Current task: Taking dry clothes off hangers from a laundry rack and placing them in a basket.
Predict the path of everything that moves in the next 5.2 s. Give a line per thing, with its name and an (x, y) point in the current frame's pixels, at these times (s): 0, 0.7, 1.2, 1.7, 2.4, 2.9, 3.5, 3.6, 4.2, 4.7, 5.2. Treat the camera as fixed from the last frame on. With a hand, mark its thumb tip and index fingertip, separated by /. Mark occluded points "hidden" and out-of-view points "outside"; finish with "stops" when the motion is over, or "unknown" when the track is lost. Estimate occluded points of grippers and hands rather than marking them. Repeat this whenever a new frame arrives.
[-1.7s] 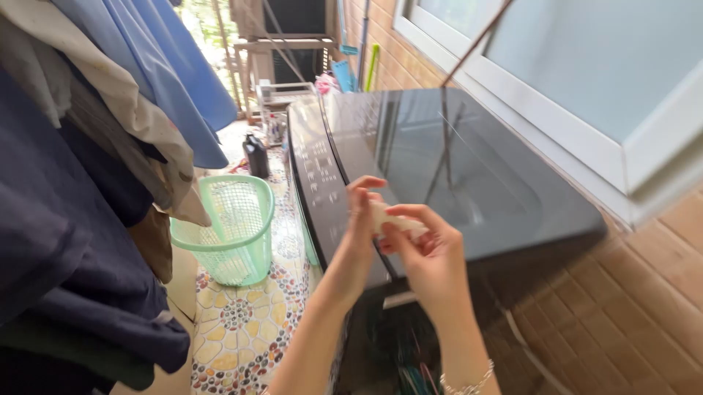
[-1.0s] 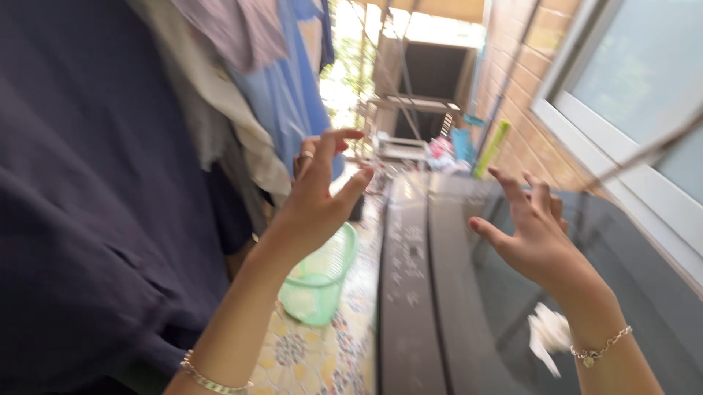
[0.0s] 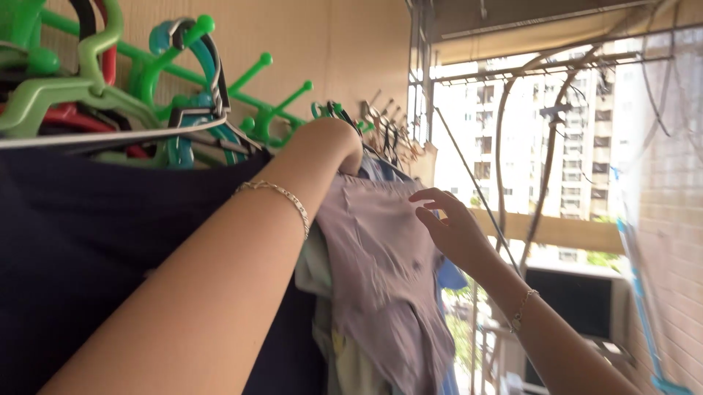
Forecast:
mauve underwear on a black hanger: (382, 269) (369, 222) (337, 204) (350, 203) (333, 217) (333, 217) hidden hidden hidden hidden hidden
black shorts with blue stripes: hidden hidden hidden hidden hidden hidden (456, 231) (456, 231) (448, 233) (488, 215) (471, 296)
left hand: (350, 197)/(337, 186) (363, 135)/(352, 141) (308, 130)/(311, 91) (307, 106)/(297, 103) (395, 169)/(397, 128) (454, 177)/(452, 178) (454, 212)/(452, 209) (449, 214)/(447, 209) (439, 223)/(438, 223) (457, 224)/(442, 209) (455, 311)/(451, 307)
right hand: (418, 211)/(411, 200) (389, 139)/(384, 130) (351, 143)/(337, 127) (361, 153)/(343, 140) (388, 166)/(384, 140) (461, 185)/(452, 182) (466, 214)/(459, 213) (453, 219)/(448, 219) (432, 205)/(432, 205) (466, 185)/(457, 191) (463, 281)/(450, 279)

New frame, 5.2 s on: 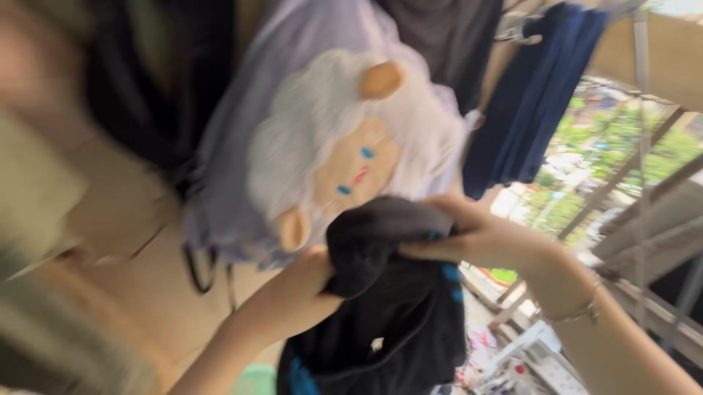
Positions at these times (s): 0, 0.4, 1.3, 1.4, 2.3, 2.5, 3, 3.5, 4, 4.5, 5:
black shorts with blue stripes: (379, 302) (213, 388) outside outside outside outside outside outside outside outside hidden
cream padded bra: hidden hidden hidden hidden outside outside outside (93, 323) (205, 190) (557, 185) outside
left hand: (344, 295)/(353, 279) (180, 377)/(174, 371) outside outside outside outside outside outside/(85, 335) (191, 296)/(205, 218) (514, 271)/(504, 211) outside
right hand: (412, 247)/(402, 218) (225, 341)/(228, 309) outside outside outside outside outside (168, 362)/(149, 378) (292, 238)/(261, 258) (553, 296)/(533, 294) outside

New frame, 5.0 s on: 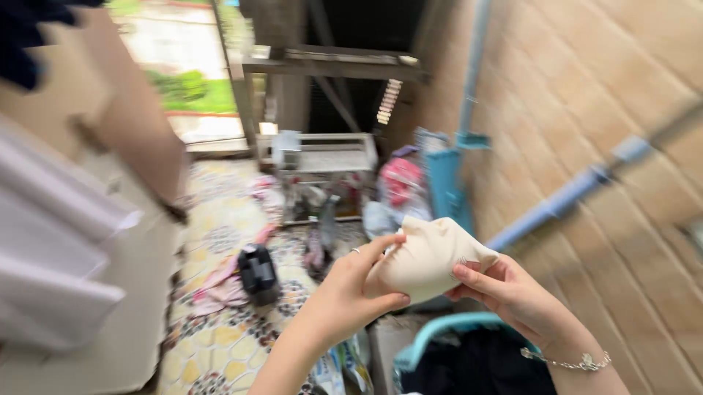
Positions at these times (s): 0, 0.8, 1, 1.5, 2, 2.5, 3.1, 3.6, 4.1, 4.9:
cream padded bra: (432, 261) outside outside hidden hidden hidden hidden hidden hidden hidden
left hand: (405, 301)/(401, 239) (413, 307)/(415, 267) (273, 274)/(273, 228) outside outside outside outside outside outside outside
right hand: (462, 266)/(442, 258) (514, 308)/(514, 267) (409, 241)/(406, 207) (71, 68)/(64, 55) outside outside outside outside outside outside

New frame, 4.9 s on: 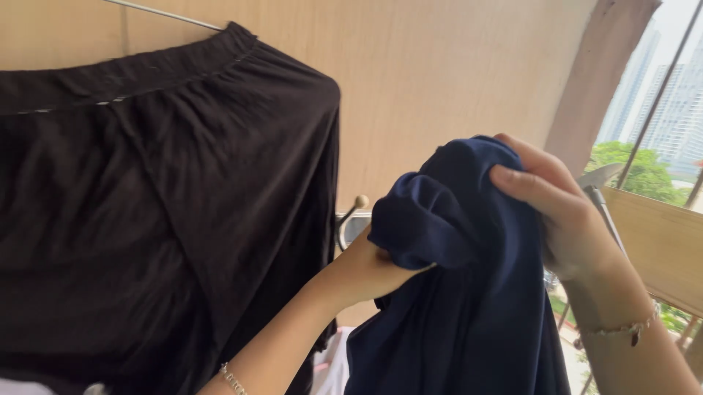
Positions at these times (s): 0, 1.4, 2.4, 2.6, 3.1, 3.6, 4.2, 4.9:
black shorts with red trim: (165, 219) (165, 219) (165, 219) (213, 225) (281, 156) (305, 120) (184, 196) (356, 295)
white wire hanger: hidden hidden outside outside outside (227, 9) outside (120, 89)

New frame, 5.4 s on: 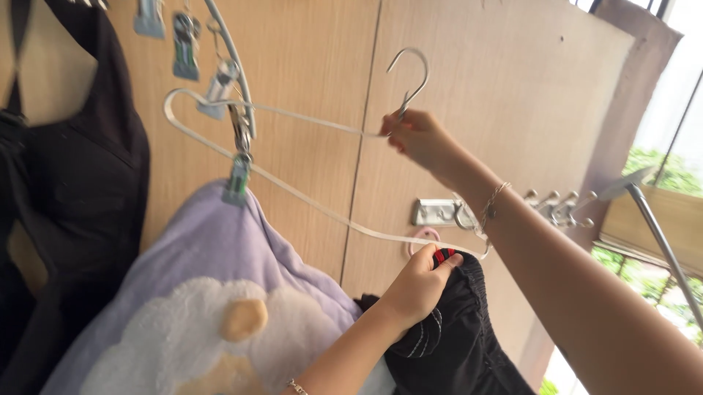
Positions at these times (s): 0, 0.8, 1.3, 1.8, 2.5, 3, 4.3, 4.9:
black shorts with red trim: (456, 335) outside outside (447, 375) (450, 394) outside outside outside
white wire hanger: (362, 170) hidden hidden outside outside outside outside outside
left hand: (459, 258)/(450, 270) (611, 277)/(592, 262) (618, 369)/(616, 274) (579, 330)/(533, 219) (459, 304)/(446, 284) (448, 309)/(441, 287) (460, 352)/(444, 352) outside
right hand: (385, 118)/(383, 137) (609, 370)/(633, 317) outside/(627, 387) outside/(526, 373) outside outside (596, 376)/(585, 376) outside

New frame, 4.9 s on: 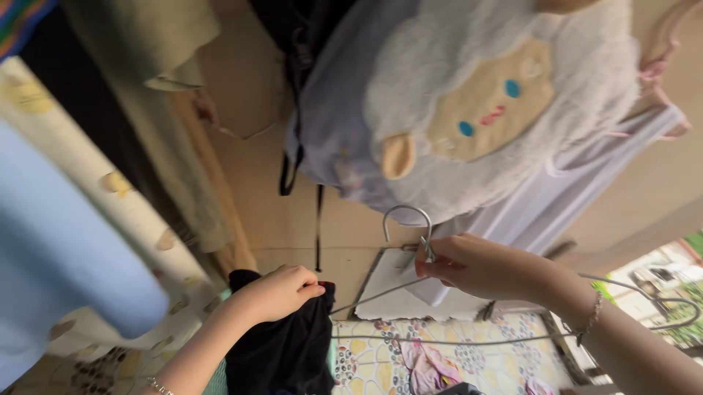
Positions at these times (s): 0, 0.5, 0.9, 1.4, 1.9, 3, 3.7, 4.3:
black shorts with red trim: (282, 346) (184, 353) hidden hidden hidden hidden hidden hidden
white wire hanger: (434, 287) (387, 217) outside outside outside outside stops
pink plastic hanger: (652, 77) (652, 77) (652, 77) (652, 77) (652, 87) (670, 111) (633, 235) outside
white tank top: (549, 197) (549, 197) (549, 197) (549, 197) (549, 197) (548, 190) (511, 305) (590, 343)
left hand: (321, 291)/(303, 297) (304, 240)/(300, 211) (566, 116)/(549, 96) outside outside/(689, 31) outside/(700, 53) outside/(701, 240) (629, 235)/(639, 223)
right hand: (426, 270)/(424, 274) (368, 204)/(375, 222) outside/(691, 54) outside outside outside (606, 251)/(624, 244) outside

